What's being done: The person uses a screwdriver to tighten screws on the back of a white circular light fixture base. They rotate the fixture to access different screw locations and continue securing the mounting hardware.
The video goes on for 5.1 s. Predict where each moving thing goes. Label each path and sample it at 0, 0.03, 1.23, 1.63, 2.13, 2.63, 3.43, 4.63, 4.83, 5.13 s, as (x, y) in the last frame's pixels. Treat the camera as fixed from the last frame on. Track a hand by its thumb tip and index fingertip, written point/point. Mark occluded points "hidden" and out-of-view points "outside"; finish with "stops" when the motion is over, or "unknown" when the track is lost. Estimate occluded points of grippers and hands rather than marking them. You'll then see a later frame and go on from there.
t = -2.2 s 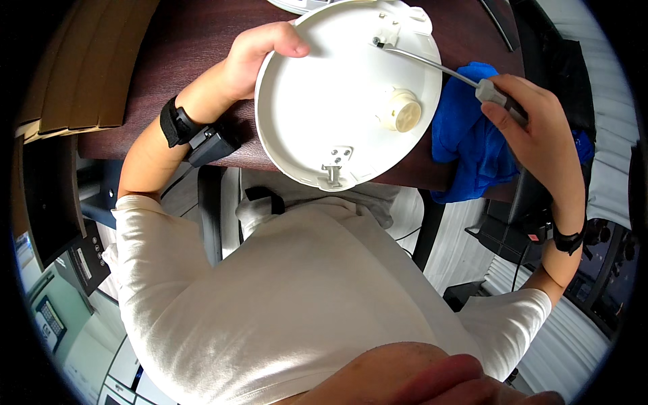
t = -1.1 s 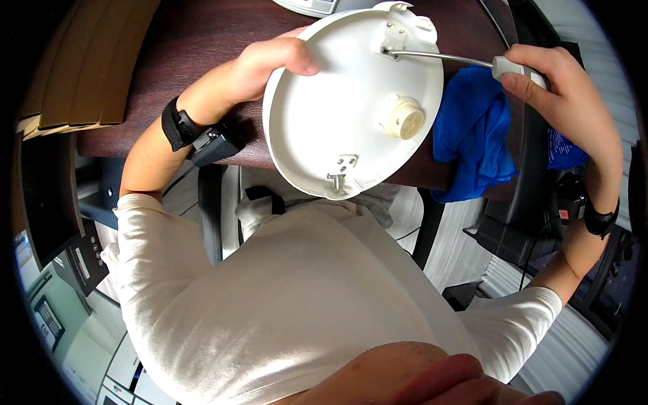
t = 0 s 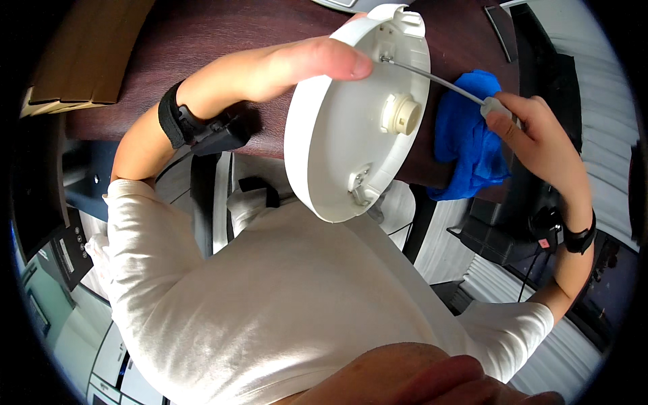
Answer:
white round plastic fixture base: (356, 114) (356, 112) (358, 106) (358, 97) (358, 99) (363, 99) (374, 59) stops
gray and white handled screwdriver: (474, 98) (474, 96) (473, 95) (468, 79) (480, 60) (480, 97) (439, 111) (453, 98) (480, 62) (466, 82)
left hand: (357, 63)/(368, 85) (353, 61)/(364, 83) (365, 69)/(382, 66) (352, 41)/(380, 59) (358, 34)/(381, 52) (355, 47)/(386, 44) (340, 79)/outside (340, 104)/(371, 14) (330, 98)/(366, 4) (324, 94)/(361, 5)
right hand: (488, 115)/(500, 126) (488, 114)/(501, 127) (481, 101)/(504, 140) (476, 94)/(497, 115) (482, 79)/(518, 78) (488, 123)/(496, 139) (468, 111)/(451, 174) (456, 123)/(471, 129) (485, 85)/(509, 76) (480, 108)/(479, 126)

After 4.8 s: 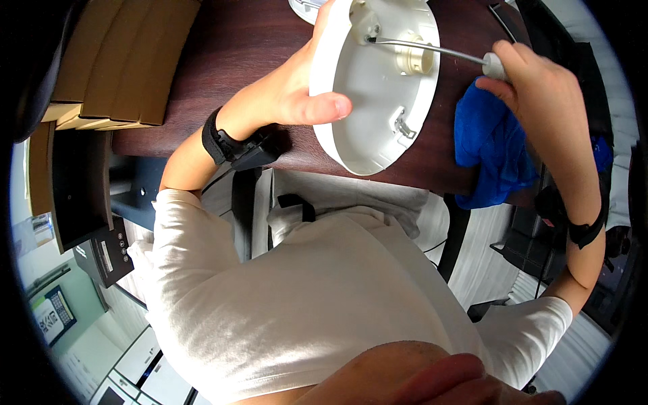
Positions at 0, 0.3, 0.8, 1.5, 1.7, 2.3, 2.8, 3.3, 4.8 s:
white round plastic fixture base: (375, 75) (373, 76) (375, 72) (363, 105) (372, 103) (400, 118) (449, 79) (447, 79) (468, 15)
gray and white handled screwdriver: (471, 59) (461, 81) (440, 97) (454, 92) (468, 105) (486, 114) (464, 171) (451, 165) (501, 72)
left hand: (334, 112)/(361, 27) (330, 110)/(358, 29) (325, 59)/(345, 3) (313, 41)/(324, 45) (319, 85)/(330, 61) (373, 86)/(377, 70) (412, 58)/(414, 35) (405, 56)/(400, 26) (426, 12)/outside
right hand: (480, 79)/(501, 65) (477, 102)/(484, 122) (454, 100)/(450, 137) (460, 100)/(452, 122) (474, 112)/(459, 132) (495, 122)/(473, 132) (475, 180)/(461, 199) (463, 171)/(447, 194) (505, 80)/(496, 92)

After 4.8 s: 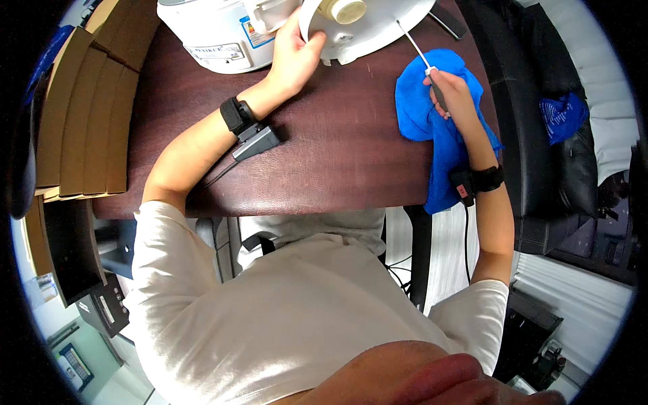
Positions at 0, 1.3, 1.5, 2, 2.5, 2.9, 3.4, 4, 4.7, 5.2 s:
white round plastic fixture base: (367, 16) (334, 7) (329, 5) (324, 5) stops
gray and white handled screwdriver: (425, 63) (353, 64) (363, 64) (368, 54) (367, 56) stops
right hand: (431, 70)/(426, 85) (365, 63)/(353, 86) (372, 61)/(363, 85) (368, 63)/(382, 63) (384, 63)/(364, 73) (384, 64)/(362, 75) (382, 64)/(361, 76) (382, 64)/(363, 76) (378, 65)/(368, 72) (380, 62)/(362, 76)

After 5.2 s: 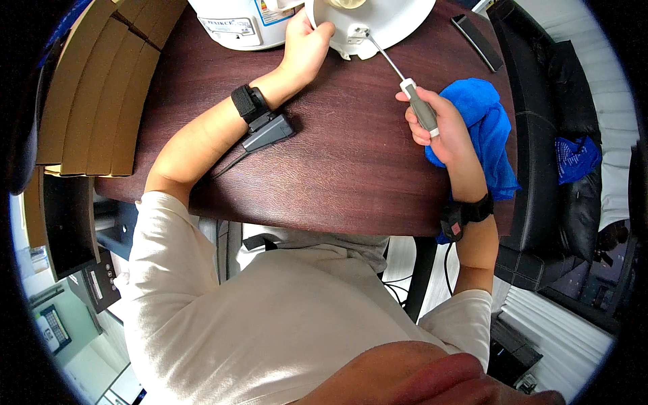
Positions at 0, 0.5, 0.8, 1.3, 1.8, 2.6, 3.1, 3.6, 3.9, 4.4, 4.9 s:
gray and white handled screwdriver: (404, 79) (406, 80) (405, 80) (407, 80) (409, 81) (409, 77) (406, 80) (404, 80) (406, 81) (403, 81) (419, 74)
right hand: (421, 88)/(399, 97) (423, 90)/(401, 98) (423, 89)/(402, 98) (424, 90)/(403, 99) (423, 90)/(405, 101) (417, 90)/(416, 87) (421, 89)/(401, 99) (419, 89)/(400, 100) (420, 90)/(401, 101) (412, 91)/(398, 100) (426, 92)/(434, 78)

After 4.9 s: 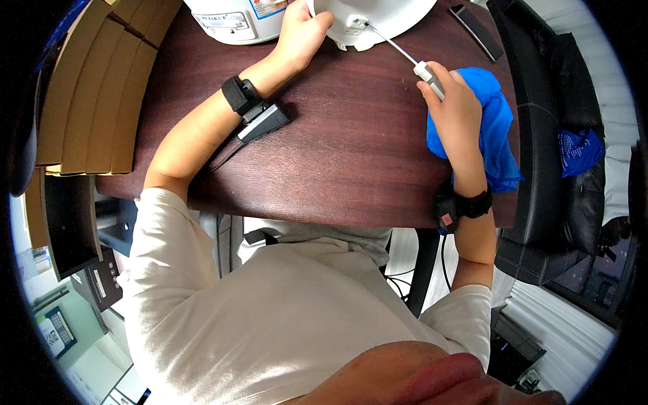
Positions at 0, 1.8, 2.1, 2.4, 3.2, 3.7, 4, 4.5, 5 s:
white round plastic fixture base: (372, 12) (371, 11) (379, 12) (377, 12) (370, 9) (370, 10) (375, 11) (396, 14) (390, 31)
gray and white handled screwdriver: (416, 64) (406, 72) (420, 66) (420, 69) (405, 73) (405, 73) (408, 72) (422, 64) (393, 51)
left hand: (327, 17)/(332, 9) (326, 16)/(332, 5) (332, 18)/(340, 3) (329, 16)/(336, 4) (325, 14)/(332, 3) (325, 15)/(332, 2) (331, 16)/(338, 2) (340, 18)/(351, 1) (346, 24)/(356, 17)
right hand: (424, 82)/(432, 68) (420, 80)/(404, 92) (428, 85)/(435, 70) (426, 83)/(431, 72) (418, 81)/(405, 97) (415, 81)/(404, 96) (413, 87)/(418, 85) (416, 83)/(427, 85) (384, 62)/(396, 63)

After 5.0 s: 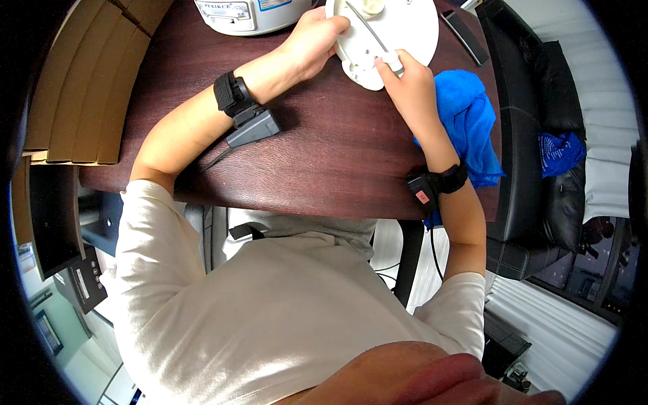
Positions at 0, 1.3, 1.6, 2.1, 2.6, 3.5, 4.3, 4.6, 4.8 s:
white round plastic fixture base: (385, 32) (374, 24) (374, 23) (377, 24) (392, 21) (373, 24) (369, 20) stops
gray and white handled screwdriver: (386, 52) (416, 59) (389, 89) (391, 92) (400, 93) (395, 79) (398, 72) stops
left hand: (344, 24)/(353, 17) (335, 16)/(346, 7) (329, 13)/(337, 6) (334, 14)/(342, 4) (354, 25)/outside (339, 13)/outside (337, 9)/outside (338, 11)/outside (333, 10)/outside
right hand: (377, 62)/(388, 63) (414, 70)/(404, 78) (397, 93)/(381, 107) (398, 95)/(382, 107) (398, 96)/(389, 112) (392, 89)/(400, 92) (425, 82)/(410, 76) (421, 86)/(421, 73) (431, 87)/(423, 75)

